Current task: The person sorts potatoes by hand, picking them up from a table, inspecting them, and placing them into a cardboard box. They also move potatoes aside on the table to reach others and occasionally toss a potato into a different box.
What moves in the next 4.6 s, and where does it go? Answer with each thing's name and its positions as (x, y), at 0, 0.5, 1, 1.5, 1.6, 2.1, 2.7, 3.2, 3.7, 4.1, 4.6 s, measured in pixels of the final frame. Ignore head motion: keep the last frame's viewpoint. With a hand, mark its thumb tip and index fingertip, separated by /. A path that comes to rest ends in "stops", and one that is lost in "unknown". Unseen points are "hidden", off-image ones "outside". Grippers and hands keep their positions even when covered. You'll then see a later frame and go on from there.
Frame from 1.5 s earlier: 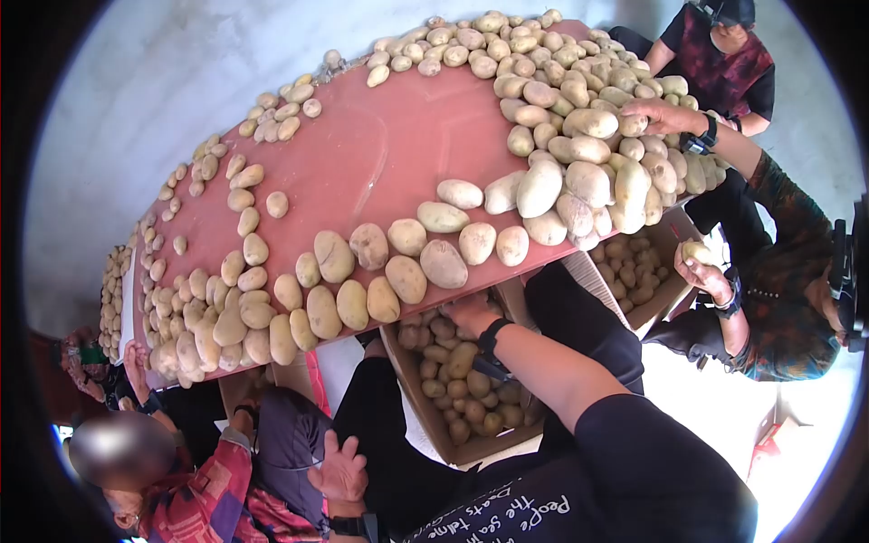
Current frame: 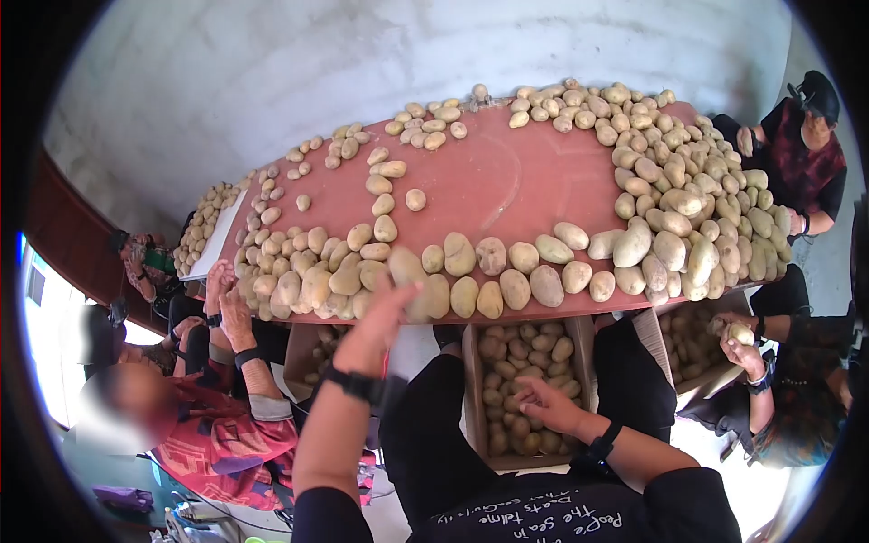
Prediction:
long narrow potato: (406, 269) (434, 228) (429, 234) stops
left hand: (416, 283)/(404, 266) (429, 240)/(427, 216) (432, 318)/(437, 305) (464, 431)/(454, 378) (434, 415)/(393, 358) (403, 352)/(394, 324) (463, 495)/(468, 475) (442, 470)/(405, 410) (448, 388)/(452, 383) (413, 424)/(449, 405) (394, 405)/(437, 388)
right hand: (521, 408)/(517, 383) (527, 403)/(523, 390) (526, 433)/(531, 430) (547, 417)/(540, 394) (577, 405)/(573, 367) (661, 308)/(676, 272) (594, 476)/(596, 448) (620, 441)/(628, 386) (628, 364)/(625, 346) (539, 444)/(534, 433) (532, 413)/(525, 406)

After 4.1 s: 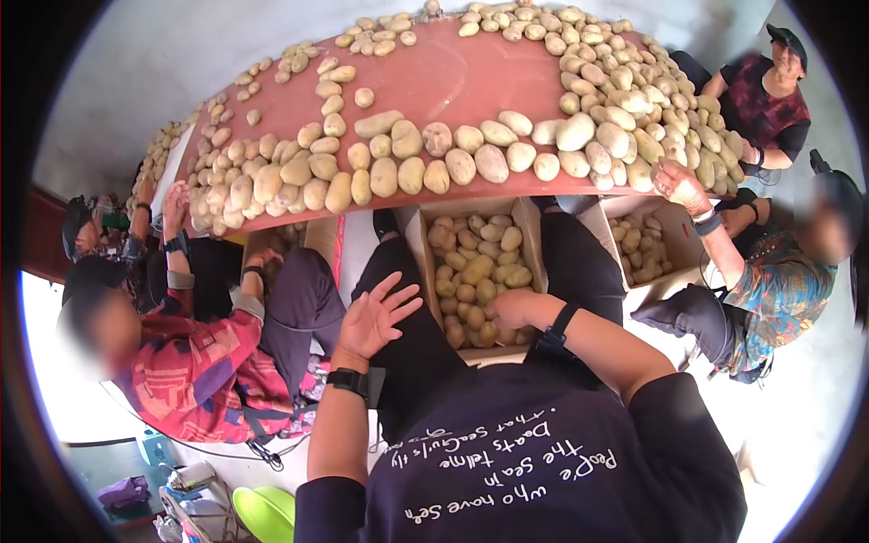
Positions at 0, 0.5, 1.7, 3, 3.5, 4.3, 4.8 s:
large yellow potato: hidden hidden hidden hidden (369, 173) (388, 149) (388, 149)
left hand: (366, 293)/(401, 276) (347, 280)/(388, 263) (349, 285)/(386, 266) (341, 283)/(387, 269) stops
right hand: (496, 326)/(490, 317) (486, 300)/(478, 295) (430, 163)/(416, 138) (475, 277)/(473, 256) (377, 191)/(380, 155) (462, 301)/(461, 288) (441, 296)/(455, 288)

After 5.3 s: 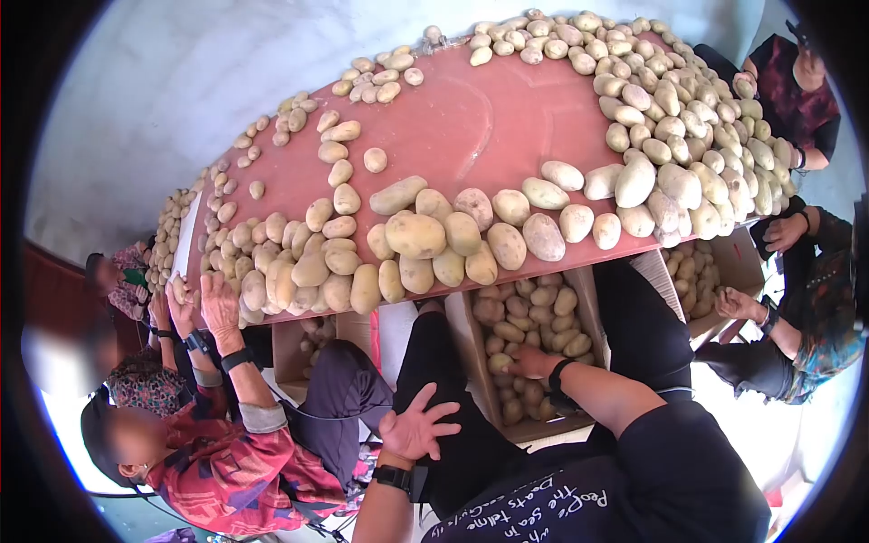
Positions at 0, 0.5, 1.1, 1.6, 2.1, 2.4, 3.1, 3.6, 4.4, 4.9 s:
pale blemished potato: hidden (470, 361) (507, 333) (457, 178) stops
right hand: (502, 371)/(511, 362) (487, 359)/(472, 371) (523, 332)/(506, 334) (459, 177)/(461, 164) (470, 335)/(468, 334) (520, 390)/(520, 383) (514, 389)/(509, 388) (487, 174)/(484, 160) (541, 390)/(540, 387) (546, 399)/(541, 388)

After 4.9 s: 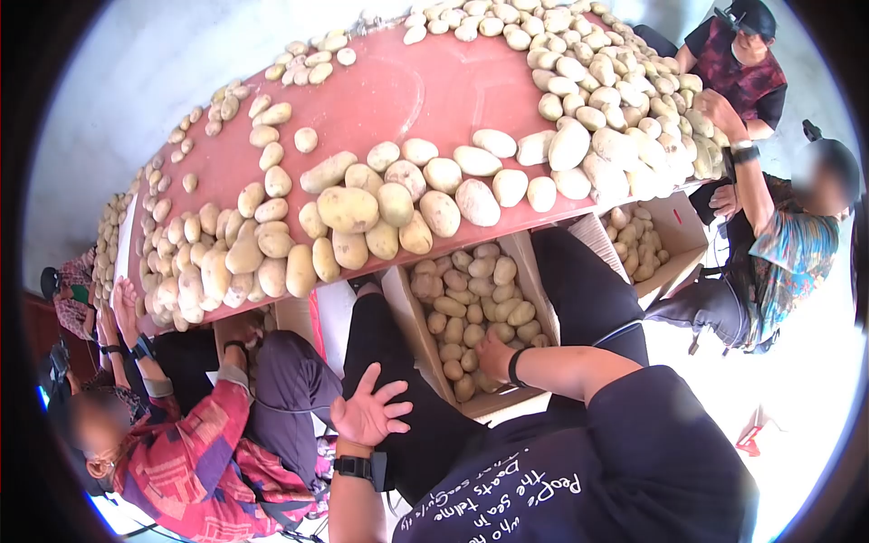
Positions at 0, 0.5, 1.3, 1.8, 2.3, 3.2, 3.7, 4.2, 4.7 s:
pale yellow oval potato: hidden (450, 228) (445, 140) stops
small golden potato: hidden hidden (451, 103) (460, 125) stops
cream oval potato: hidden hidden hidden hidden hidden (463, 270) (489, 121) stops
right hand: (496, 370)/(490, 360) (460, 269)/(439, 236) (446, 117)/(456, 106) (468, 132)/(470, 120) (488, 290)/(485, 281) (464, 279)/(461, 262) (500, 122)/(501, 121) (476, 300)/(472, 295) (476, 271)/(476, 263)

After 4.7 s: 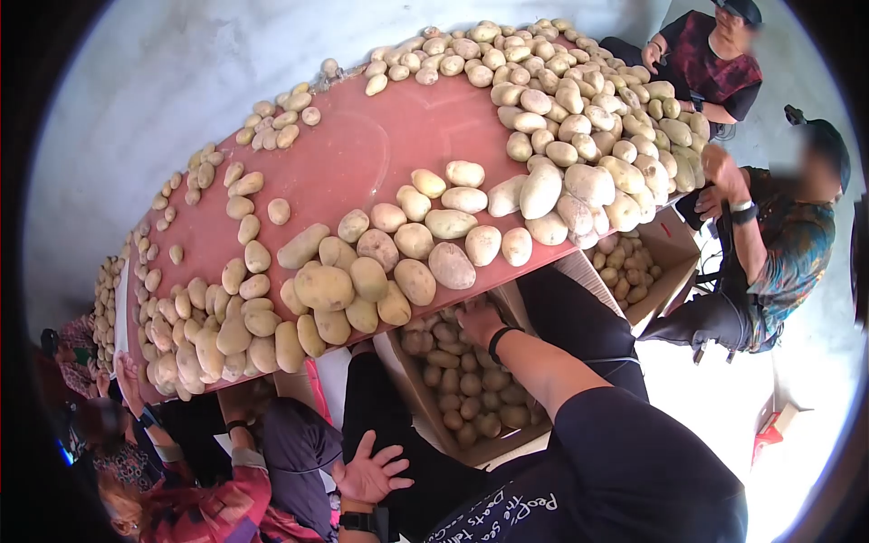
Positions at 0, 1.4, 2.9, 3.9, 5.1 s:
right hand: (464, 323)/(463, 313) (471, 360)/(478, 354) (462, 127)/(482, 134) (497, 380)/(496, 376) (493, 379)/(492, 366)

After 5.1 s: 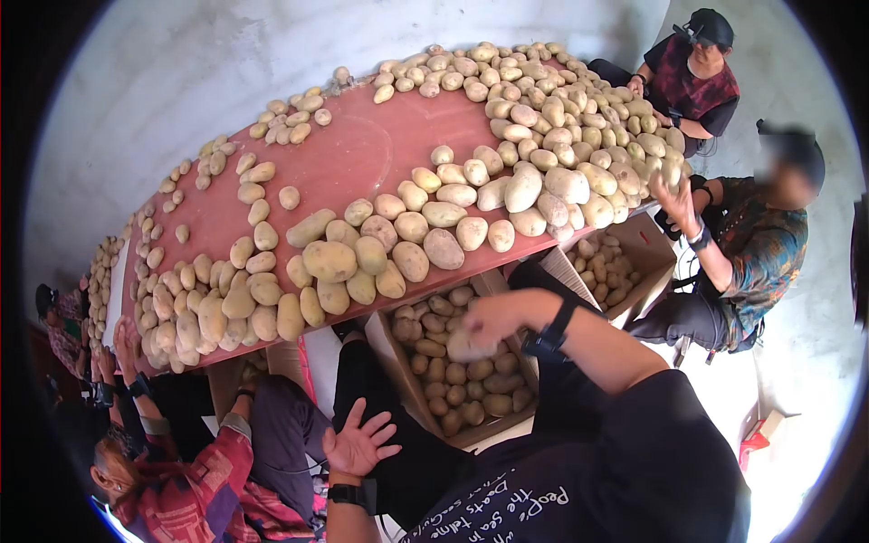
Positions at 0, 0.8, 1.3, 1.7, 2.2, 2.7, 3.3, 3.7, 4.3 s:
pinkish oblong potato: (470, 345) (478, 207) stops
large dusty oblong potato: hidden hidden hidden hidden hidden (470, 350) (398, 239) (396, 237) (414, 227)
right hand: (478, 349)/(477, 341) (496, 215)/(490, 197) (484, 341)/(463, 344) (432, 295)/(419, 300) (457, 316)/(447, 323) (461, 306)/(453, 304) (415, 250)/(413, 228) (413, 252)/(414, 226) (449, 285)/(439, 281)

